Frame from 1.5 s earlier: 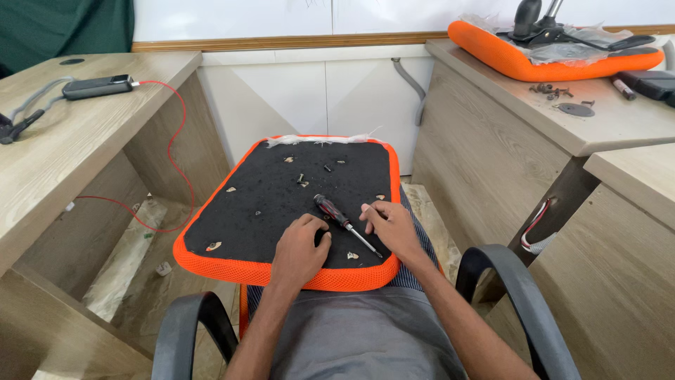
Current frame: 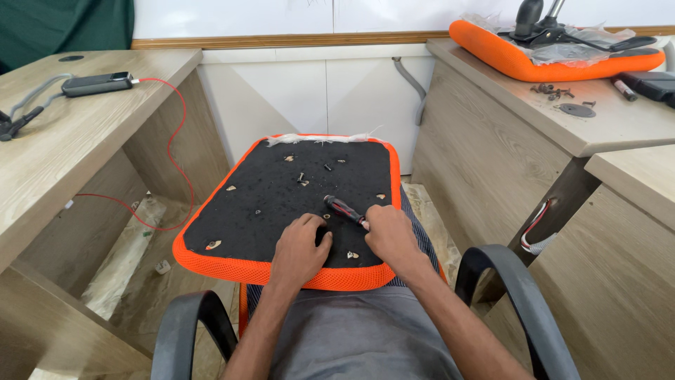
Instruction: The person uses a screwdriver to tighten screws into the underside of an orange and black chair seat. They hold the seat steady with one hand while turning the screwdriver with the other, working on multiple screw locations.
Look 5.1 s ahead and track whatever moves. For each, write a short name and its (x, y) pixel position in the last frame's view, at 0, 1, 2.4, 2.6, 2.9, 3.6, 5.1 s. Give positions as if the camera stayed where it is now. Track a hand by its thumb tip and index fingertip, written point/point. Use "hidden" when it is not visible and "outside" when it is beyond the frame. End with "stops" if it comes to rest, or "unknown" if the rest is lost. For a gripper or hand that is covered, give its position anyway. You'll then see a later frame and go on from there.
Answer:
red and black screwdriver: (352, 215) (383, 188) (361, 187) (359, 190) (350, 198) (355, 196) (366, 188)
left hand: (329, 233)/(322, 223) (339, 238)/(340, 236) (357, 243)/(358, 237) (357, 246)/(358, 239) (357, 248)/(358, 242) (358, 248)/(357, 245) (354, 241)/(357, 233)
right hand: (369, 226)/(375, 225) (364, 209)/(369, 194) (352, 193)/(346, 185) (356, 185)/(354, 184) (350, 195)/(346, 196) (353, 203)/(341, 192) (370, 200)/(357, 192)

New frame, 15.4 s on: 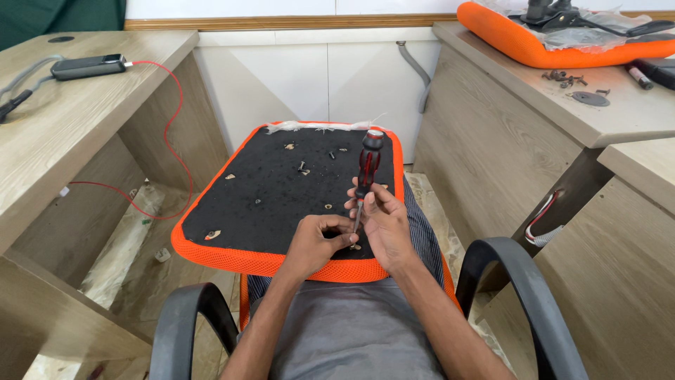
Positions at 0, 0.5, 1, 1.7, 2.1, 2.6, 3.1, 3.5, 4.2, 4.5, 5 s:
red and black screwdriver: (365, 178) (369, 178) (362, 177) (370, 164) (373, 165) (348, 181) (379, 171) (371, 173) (369, 175) stops
orange and black chair seat: (296, 197) (296, 197) (300, 187) (299, 176) (300, 184) (300, 201) (297, 194) stops
left hand: (357, 237)/(360, 229) (356, 236)/(360, 226) (352, 238)/(355, 227) (340, 270)/(342, 216) (330, 263)/(333, 219) (329, 269)/(336, 241) (339, 238)/(341, 234) (360, 234)/(364, 228) stops
right hand: (368, 193)/(356, 181) (370, 191)/(356, 180) (368, 186)/(351, 179) (376, 175)/(361, 172) (381, 172)/(365, 173) (359, 188)/(347, 195) (384, 177)/(371, 175) (377, 182)/(366, 179) (373, 187)/(363, 178) (371, 192)/(361, 174) (372, 189)/(361, 183)

